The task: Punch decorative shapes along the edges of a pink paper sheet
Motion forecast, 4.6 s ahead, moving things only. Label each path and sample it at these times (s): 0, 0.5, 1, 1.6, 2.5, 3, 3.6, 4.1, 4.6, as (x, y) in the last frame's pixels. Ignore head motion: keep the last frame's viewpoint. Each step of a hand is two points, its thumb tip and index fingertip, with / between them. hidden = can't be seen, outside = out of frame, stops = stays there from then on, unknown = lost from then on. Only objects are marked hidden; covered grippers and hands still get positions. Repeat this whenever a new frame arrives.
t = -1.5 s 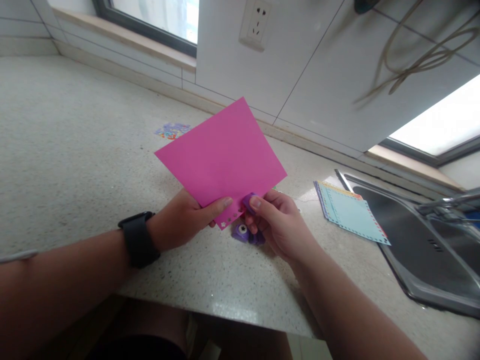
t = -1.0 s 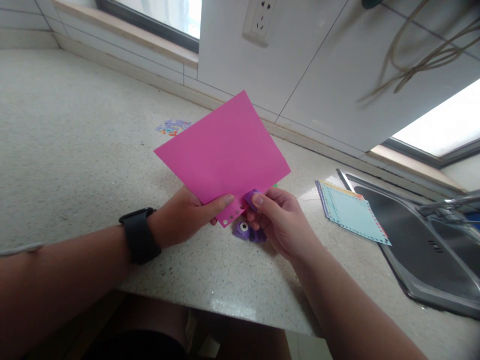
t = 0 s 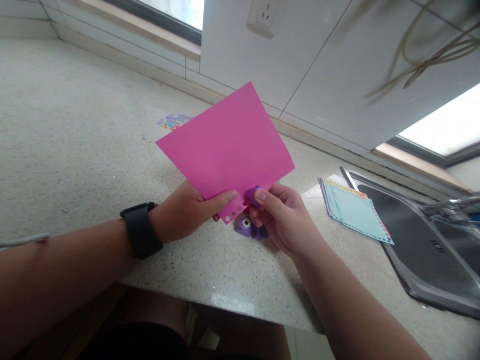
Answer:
pink paper sheet: (227, 151) (227, 155) (225, 151) (230, 146) (225, 149) (207, 134) (209, 133) (213, 137) (213, 136)
purple craft punch: (254, 195) (255, 197) (268, 192) (278, 196) (273, 206) stops
purple craft punch: hidden hidden hidden hidden (249, 191) (249, 191) (247, 191) (298, 163) (310, 173)
left hand: (236, 194)/(235, 200) (237, 197)/(238, 201) (236, 194)/(226, 205) (230, 179)/(239, 172) (224, 177)/(236, 171) (213, 163)/(224, 160) (213, 161)/(224, 160) (220, 167)/(225, 155) (223, 170)/(224, 167)
right hand: (252, 189)/(250, 201) (251, 191)/(251, 201) (269, 185)/(265, 195) (274, 195)/(270, 194) (281, 194)/(276, 196) (288, 187)/(281, 185) (253, 195)/(246, 187) (290, 171)/(300, 170) (288, 180)/(290, 165)

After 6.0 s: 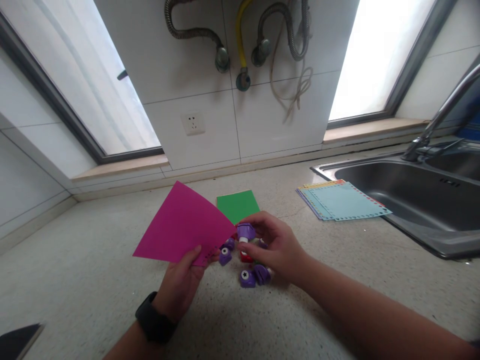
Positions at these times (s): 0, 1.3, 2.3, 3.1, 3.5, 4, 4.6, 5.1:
pink paper sheet: (182, 228) (189, 227) (201, 228) stops
purple craft punch: (245, 232) (241, 230) (228, 243) (220, 253) stops
left hand: (205, 243)/(207, 243) (209, 246)/(218, 251) (205, 246)/(211, 236) (210, 251)/(212, 235) (212, 253)/(212, 236) (212, 252)/(217, 240) stops
right hand: (238, 250)/(242, 228) (234, 240)/(237, 226) (230, 243)/(231, 244) (224, 251)/(228, 252) (224, 250)/(227, 251) stops

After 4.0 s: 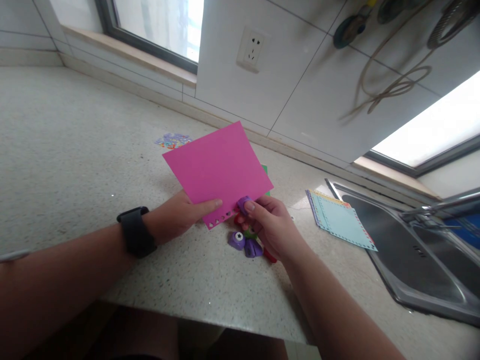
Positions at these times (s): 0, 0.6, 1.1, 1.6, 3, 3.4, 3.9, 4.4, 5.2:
pink paper sheet: (220, 173) (219, 173) (219, 174) (219, 173) (218, 172) (219, 173) (221, 168) (218, 167) (214, 163)
purple craft punch: (245, 206) (245, 206) (244, 206) (245, 205) (245, 205) (244, 205) (250, 201) (269, 198) (255, 215)
left hand: (224, 200)/(230, 191) (224, 200)/(228, 189) (227, 201)/(230, 190) (226, 201)/(228, 187) (225, 201)/(229, 188) (226, 202)/(229, 190) (226, 201)/(234, 186) (223, 199)/(230, 191) (213, 195)/(230, 188)
right hand: (243, 203)/(239, 207) (242, 202)/(238, 207) (242, 201)/(239, 208) (241, 199)/(238, 207) (240, 200)/(237, 207) (240, 200)/(239, 207) (245, 198)/(242, 202) (269, 192)/(264, 200) (252, 213)/(257, 212)

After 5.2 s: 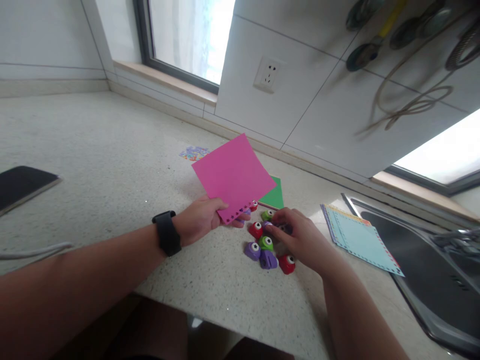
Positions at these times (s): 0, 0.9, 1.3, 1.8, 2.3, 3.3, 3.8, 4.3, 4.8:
pink paper sheet: (234, 177) (249, 192) (252, 194) (243, 183) (242, 184) (222, 184) (220, 187) stops
red craft punch: (281, 219) (281, 219) (281, 219) (281, 219) (284, 218) (319, 203) (309, 212) (304, 213) (302, 212)
left hand: (233, 206)/(248, 201) (234, 223)/(234, 229) (245, 229)/(239, 235) (245, 215)/(237, 230) (247, 218)/(236, 232) (246, 211)/(230, 234) stops
right hand: (268, 226)/(272, 225) (281, 207)/(277, 213) (286, 207)/(282, 213) (302, 206)/(298, 206) (285, 220)/(282, 216) (323, 216)/(340, 197) (314, 229)/(336, 206) (309, 229)/(327, 207) (309, 231)/(324, 207)

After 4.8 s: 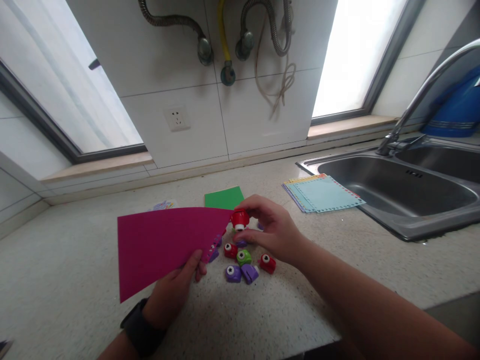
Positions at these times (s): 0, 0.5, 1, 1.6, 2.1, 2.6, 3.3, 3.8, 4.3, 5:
pink paper sheet: (168, 246) (179, 238) (188, 224) (188, 228) stops
red craft punch: (239, 219) (234, 221) (226, 233) (222, 240) (221, 241) stops
left hand: (201, 249)/(199, 278) (203, 255)/(200, 281) (204, 258)/(201, 281) (205, 262)/(205, 282) (206, 262)/(204, 283) (206, 262)/(205, 284) stops
right hand: (234, 240)/(236, 213) (230, 230)/(229, 218) (224, 232)/(227, 237) (219, 238)/(223, 242) stops

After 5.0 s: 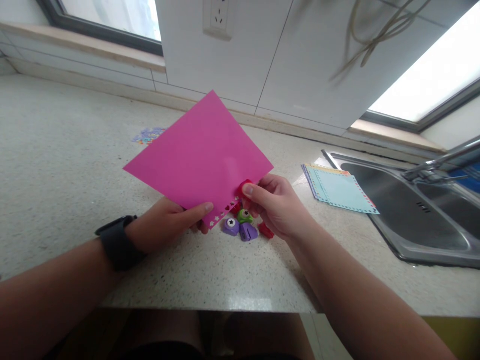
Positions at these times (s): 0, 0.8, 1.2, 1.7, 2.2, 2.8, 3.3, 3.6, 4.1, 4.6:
pink paper sheet: (201, 160) (201, 158) (207, 158) (209, 156) (217, 163) (220, 171) (223, 172) (222, 167) (224, 164) (216, 165)
red craft punch: (246, 190) (262, 181) (261, 195) (263, 208) (260, 211) stops
left hand: (213, 207)/(207, 228) (211, 200)/(203, 223) (207, 196)/(192, 215) (206, 193)/(208, 206) (207, 198)/(211, 210) (208, 206)/(217, 214) (207, 211)/(218, 218) (203, 210)/(217, 222) (203, 207)/(221, 224) (209, 195)/(198, 210)
right hand: (240, 186)/(243, 194) (261, 173)/(262, 185) (254, 197)/(256, 200) (260, 209)/(265, 208) (258, 209)/(260, 215) (273, 181)/(258, 188) (260, 181)/(266, 197) (259, 180)/(262, 193) (261, 178)/(264, 191) (274, 169)/(265, 176)

